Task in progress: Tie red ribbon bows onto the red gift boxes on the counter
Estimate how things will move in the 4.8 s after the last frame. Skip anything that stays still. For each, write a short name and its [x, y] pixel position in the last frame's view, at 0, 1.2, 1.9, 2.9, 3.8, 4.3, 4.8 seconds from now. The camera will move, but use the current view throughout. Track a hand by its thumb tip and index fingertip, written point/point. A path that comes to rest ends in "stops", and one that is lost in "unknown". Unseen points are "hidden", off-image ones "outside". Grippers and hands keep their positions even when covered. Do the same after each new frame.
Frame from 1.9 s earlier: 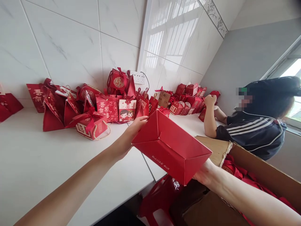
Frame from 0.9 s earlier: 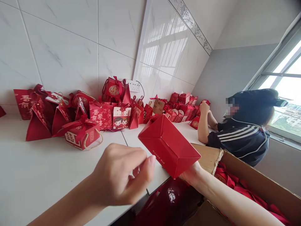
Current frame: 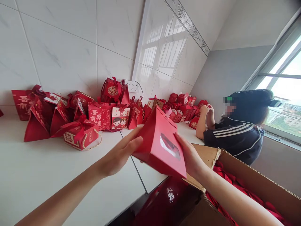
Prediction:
red gift bag with clear window: [161, 143] [170, 171] outside outside hidden hidden hidden
red box with round gold emblem and bow: hidden [155, 121] [155, 121] [155, 121] [155, 121] [154, 125] [118, 148]
left hand: [144, 134]/[153, 130] [167, 170]/[164, 156] [262, 221]/[249, 195] unknown
right hand: [173, 133]/[166, 137] [200, 158]/[186, 144] outside unknown

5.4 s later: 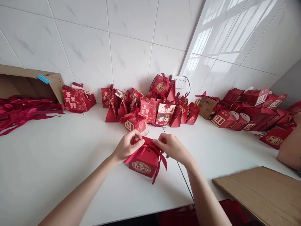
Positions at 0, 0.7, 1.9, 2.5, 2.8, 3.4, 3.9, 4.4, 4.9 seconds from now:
red box with round gold emblem and bow: [145, 159] [155, 162] [157, 168] [159, 171] [161, 171] [154, 178] [157, 180] [157, 181] [158, 189]
left hand: [144, 140]/[140, 140] [151, 152]/[154, 150] [158, 157]/[157, 157] [158, 158]/[160, 160] [159, 159]/[160, 161] [155, 165]/[156, 168] [157, 166]/[157, 169] [158, 167]/[158, 170] [122, 175]/[126, 175]
right hand: [153, 139]/[160, 147] [170, 159]/[176, 175] [147, 199]/[156, 183] [152, 192]/[147, 193] [152, 195]/[147, 195] [171, 185]/[178, 213] [169, 196]/[167, 215] [167, 197]/[162, 213] [194, 167]/[182, 177]

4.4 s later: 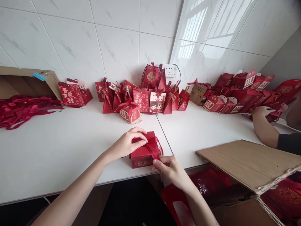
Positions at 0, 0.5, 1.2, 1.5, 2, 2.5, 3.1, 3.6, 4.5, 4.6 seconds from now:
red box with round gold emblem and bow: [144, 151] [141, 151] [124, 156] [117, 163] [117, 162] [119, 162] [116, 163] [115, 163] [120, 164] [120, 163]
left hand: [146, 142]/[147, 145] [113, 142]/[118, 145] [116, 142]/[107, 155] [105, 150]/[98, 166] [106, 149]/[99, 164] [105, 150]/[101, 165] [99, 165]/[98, 180] [94, 178]/[90, 193] [119, 157]/[120, 160] [119, 157]/[120, 159]
right hand: [152, 160]/[150, 173] [174, 138]/[167, 149] [137, 139]/[145, 152] [133, 146]/[140, 158] [133, 143]/[140, 155] [136, 145]/[142, 157] [133, 165]/[144, 179] [133, 176]/[143, 174] [110, 182]/[104, 180] [111, 183]/[105, 181]

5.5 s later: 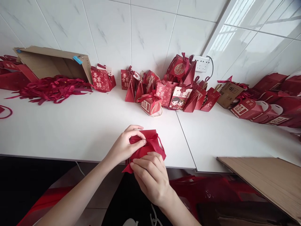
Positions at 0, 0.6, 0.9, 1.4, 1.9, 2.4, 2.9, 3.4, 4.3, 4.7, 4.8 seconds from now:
left hand: [145, 140]/[144, 141] [146, 140]/[146, 143] [145, 139]/[146, 136] [135, 137]/[125, 149] [133, 138]/[127, 151] [132, 148]/[121, 161] [129, 152]/[124, 166] [126, 147]/[124, 156] [127, 132]/[119, 146] [134, 135]/[128, 146] [134, 135]/[128, 146]
right hand: [136, 172]/[133, 167] [157, 159]/[163, 170] [166, 149]/[170, 161] [155, 134]/[162, 144] [162, 143]/[163, 152] [162, 158]/[165, 177] [159, 163]/[155, 176] [157, 165]/[151, 174] [164, 131]/[168, 145] [156, 139]/[160, 146] [157, 140]/[160, 147]

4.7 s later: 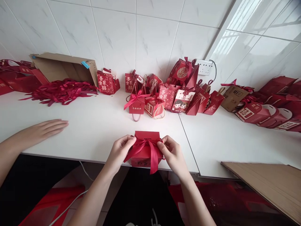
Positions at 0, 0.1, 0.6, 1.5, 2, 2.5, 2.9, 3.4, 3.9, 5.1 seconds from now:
red box with round gold emblem and bow: [146, 149] [146, 149] [147, 149] [166, 159] [167, 156] [168, 153] [167, 155] [168, 155] [167, 155] hidden
left hand: [137, 136]/[131, 147] [137, 136]/[131, 146] [139, 139]/[137, 142] [179, 210]/[207, 209] [177, 193]/[197, 204] [171, 189]/[186, 191] [180, 191]/[187, 195] [174, 195]/[194, 203] unknown
right hand: [158, 140]/[162, 147] [159, 141]/[163, 149] [149, 165]/[160, 129] [165, 172]/[198, 142] [166, 170]/[199, 141] [168, 170]/[201, 143] [168, 171]/[202, 145] stops

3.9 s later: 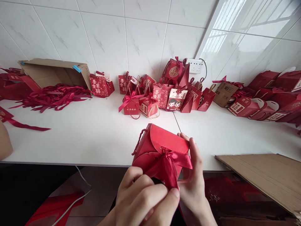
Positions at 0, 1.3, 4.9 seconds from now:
red box with cream label and bow: [149, 107] hidden [153, 118]

